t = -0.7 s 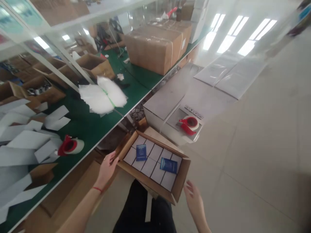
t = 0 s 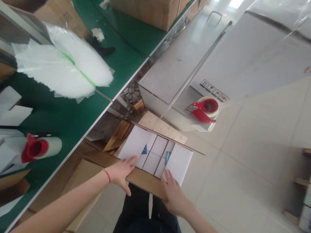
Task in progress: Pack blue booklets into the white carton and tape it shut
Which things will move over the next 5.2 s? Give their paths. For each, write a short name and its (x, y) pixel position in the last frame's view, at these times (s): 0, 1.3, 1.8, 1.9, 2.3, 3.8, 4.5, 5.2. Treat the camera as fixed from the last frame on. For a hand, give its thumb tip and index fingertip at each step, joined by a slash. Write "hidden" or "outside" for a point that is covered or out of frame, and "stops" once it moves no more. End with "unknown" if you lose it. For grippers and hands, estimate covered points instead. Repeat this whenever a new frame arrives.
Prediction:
white carton: (153, 159) (152, 156) (140, 155) (139, 154) (140, 155) (185, 168) (179, 167) (176, 166)
left hand: (128, 190)/(135, 166) (167, 146)/(168, 137) (171, 144)/(170, 135) (171, 144)/(170, 135) (170, 144)/(170, 135) (93, 180)/(107, 173) (125, 167)/(129, 161) (130, 172)/(133, 163)
right hand: (164, 206)/(161, 177) (165, 168)/(163, 158) (189, 143)/(192, 142) (189, 143)/(192, 142) (190, 147)/(191, 147) (194, 156)/(199, 156) (195, 155)/(198, 154) (194, 155)/(198, 152)

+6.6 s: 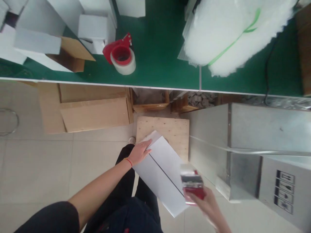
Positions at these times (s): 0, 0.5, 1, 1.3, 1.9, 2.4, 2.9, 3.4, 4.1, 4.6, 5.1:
white carton: (163, 172) (162, 167) (162, 164) stops
red tape dispenser: (208, 182) (168, 181) (170, 181) (169, 183) (167, 183) (165, 178) (164, 181) (165, 179) (167, 183) (174, 192) (172, 189)
left hand: (151, 149)/(152, 141) (149, 158)/(150, 143) (129, 147)/(134, 151) (154, 163)/(152, 163) (152, 163)/(153, 166) (149, 153)/(146, 154) (148, 157)/(146, 159) (146, 149)/(143, 152) (147, 149)/(143, 154) (133, 129)/(129, 133) (133, 128)/(130, 131)

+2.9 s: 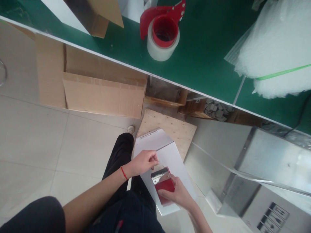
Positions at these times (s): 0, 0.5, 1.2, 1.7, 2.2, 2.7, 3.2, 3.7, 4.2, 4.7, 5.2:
red tape dispenser: (164, 185) (165, 183) (165, 186) (167, 195) (164, 190) (161, 183) (159, 174) (157, 175) (159, 178) (162, 181) (165, 183)
left hand: (159, 164)/(156, 165) (159, 155)/(155, 157) (162, 156)/(155, 159) (149, 128)/(142, 131) (147, 125)/(143, 128) (147, 126)/(144, 129) (151, 134)/(149, 137) (148, 141)/(149, 138) (151, 167)/(152, 149) (151, 163)/(152, 149) (151, 167)/(162, 153)
right hand: (160, 192)/(160, 189) (161, 190)/(166, 190) (162, 193)/(167, 195) (165, 197)/(167, 199) (161, 185)/(162, 193) (160, 178)/(160, 188) (160, 173)/(163, 182) (159, 173)/(161, 183) (159, 175)/(159, 187) (160, 177)/(162, 189) (161, 177)/(161, 185)

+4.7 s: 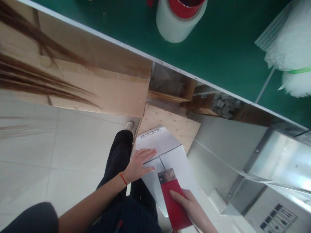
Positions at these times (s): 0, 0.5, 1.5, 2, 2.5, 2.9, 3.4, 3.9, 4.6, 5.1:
white carton: (164, 165) (164, 165) (164, 165) (164, 165) (164, 165) (164, 165) (173, 171) (177, 172) (168, 162) (152, 144)
red tape dispenser: (174, 198) (174, 196) outside outside outside (196, 230) (188, 211) (184, 200) (179, 207) (175, 211)
left hand: (155, 168)/(156, 152) (156, 172)/(169, 158) (170, 206)/(187, 192) (178, 207)/(194, 200) (180, 206)/(195, 201) (182, 209)/(195, 203) (201, 212)/(197, 207) (201, 212)/(198, 208) (180, 207)/(181, 198) (166, 180)/(169, 175)
right hand: (170, 189)/(170, 200) (170, 188)/(168, 195) outside outside outside (194, 224)/(195, 228) (187, 208)/(186, 206) (185, 198)/(182, 197) unknown

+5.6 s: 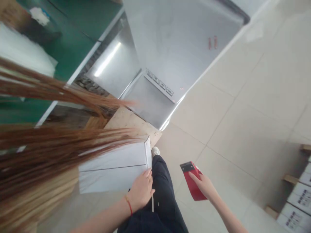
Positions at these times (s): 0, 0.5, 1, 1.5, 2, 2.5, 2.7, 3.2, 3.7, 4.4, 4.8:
white carton: (116, 166) (122, 167) stops
red tape dispenser: (194, 181) (134, 188) (85, 214) (78, 193) (75, 148) (84, 144) (87, 145) (89, 145) (93, 141) (91, 141) (92, 137)
left hand: (152, 189)/(154, 177) (104, 202)/(111, 189) (70, 223)/(81, 217) (72, 208)/(82, 202) (91, 227)/(95, 224) (95, 229)/(100, 227) (99, 218)/(104, 215) (112, 178)/(115, 181) (104, 189)/(109, 181) (96, 166)/(87, 165) (93, 161)/(80, 161)
right hand: (190, 172)/(193, 183) (128, 193)/(139, 192) (85, 218)/(85, 214) (80, 198)/(80, 190) (79, 157)/(84, 144) (86, 153)/(93, 141) (88, 153)/(95, 142) (91, 151)/(98, 143) (94, 146)/(100, 137) (93, 148)/(96, 141) (91, 144)/(95, 136)

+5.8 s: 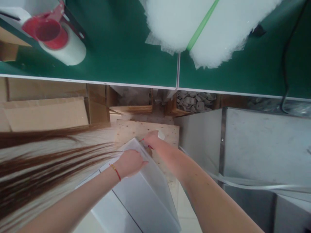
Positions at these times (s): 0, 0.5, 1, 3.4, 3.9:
red tape dispenser: (153, 140) (165, 140) (171, 155) hidden hidden
right hand: (144, 143)/(148, 141) (157, 137)/(162, 139) (161, 153)/(170, 157) unknown

